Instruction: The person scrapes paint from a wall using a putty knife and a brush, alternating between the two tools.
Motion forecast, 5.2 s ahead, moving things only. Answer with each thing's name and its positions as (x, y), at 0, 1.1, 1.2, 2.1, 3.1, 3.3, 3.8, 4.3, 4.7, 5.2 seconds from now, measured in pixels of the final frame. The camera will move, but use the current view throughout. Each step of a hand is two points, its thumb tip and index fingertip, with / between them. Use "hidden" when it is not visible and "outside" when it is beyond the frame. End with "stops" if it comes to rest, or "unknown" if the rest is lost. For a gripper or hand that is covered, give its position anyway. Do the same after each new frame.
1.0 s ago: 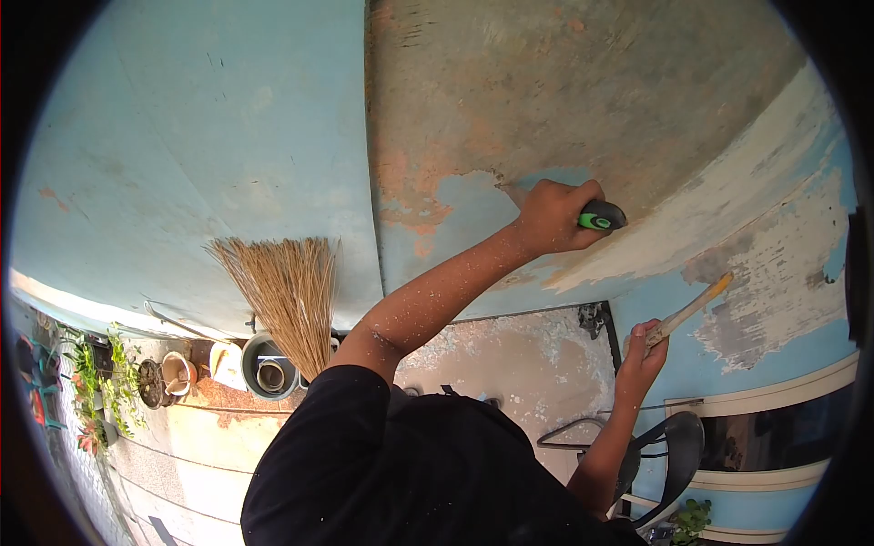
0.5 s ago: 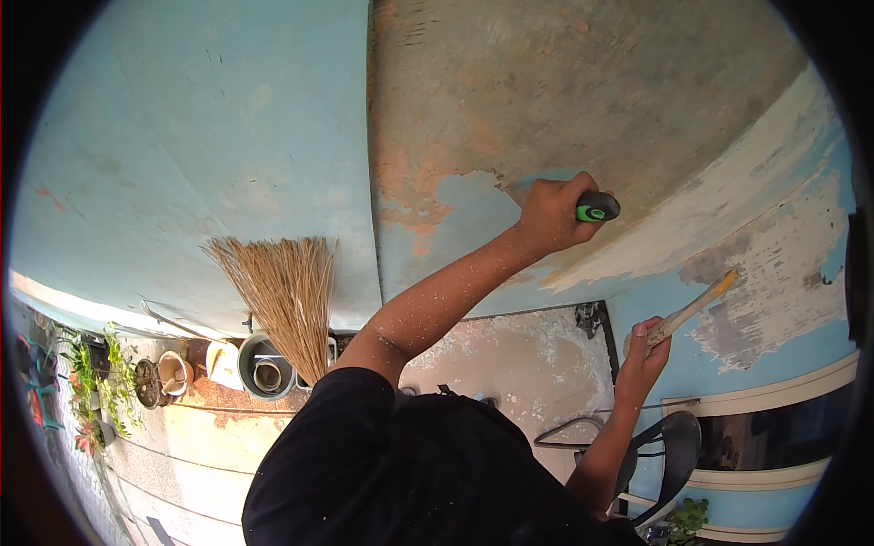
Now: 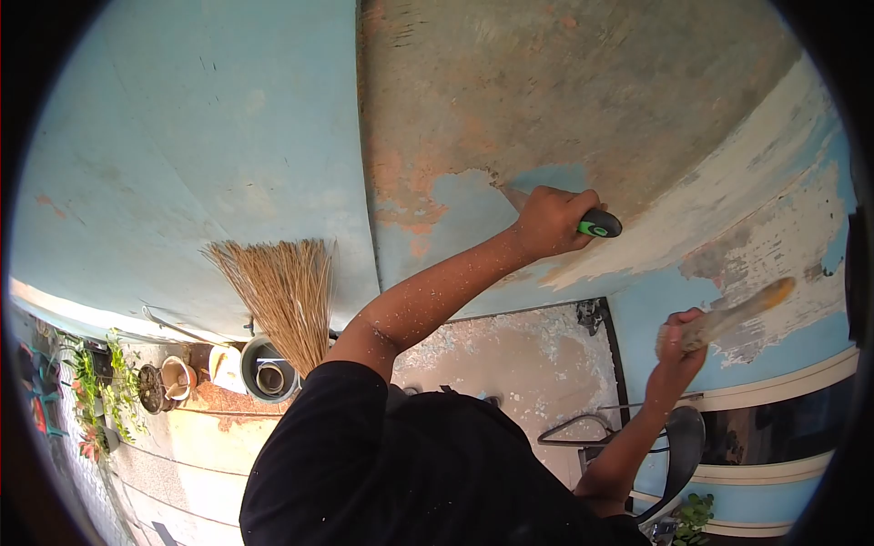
putty knife with green and black handle: (587, 222) (583, 227) (586, 224) (584, 228) (585, 222) (587, 224) (593, 223) (588, 229) (584, 236) (571, 240)
paintbrush with yellow-tipped handle: (728, 318) (711, 329) (703, 331) (668, 324) (689, 324) (716, 325) (766, 415) (624, 281) (615, 258) (700, 318)
left hand: (601, 225)/(590, 213) (594, 229)/(592, 218) (596, 228)/(595, 214) (595, 229)/(591, 218) (596, 226)/(593, 211) (598, 225)/(590, 215) (595, 226)/(595, 212) (591, 236)/(593, 223) (590, 238)/(590, 226) (581, 248)/(582, 234)
right hand: (672, 325)/(680, 317) (664, 319)/(670, 321) (657, 323)/(663, 324) (694, 353)/(704, 348) (642, 322)/(648, 328) (667, 326)/(674, 322) (750, 378)/(750, 362) (702, 318)/(703, 315) (639, 299)/(647, 296) (647, 313)/(651, 314)

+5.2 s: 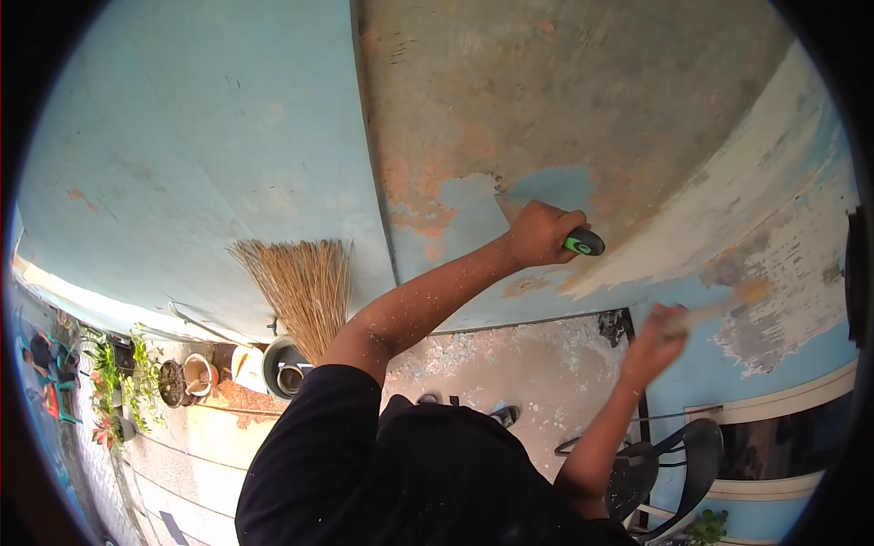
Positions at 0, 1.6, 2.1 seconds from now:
paintbrush with yellow-tipped handle: (703, 314) (594, 263) (690, 333)
right hand: (648, 310)/(653, 312) (629, 318)/(639, 319) (637, 327)/(647, 330)

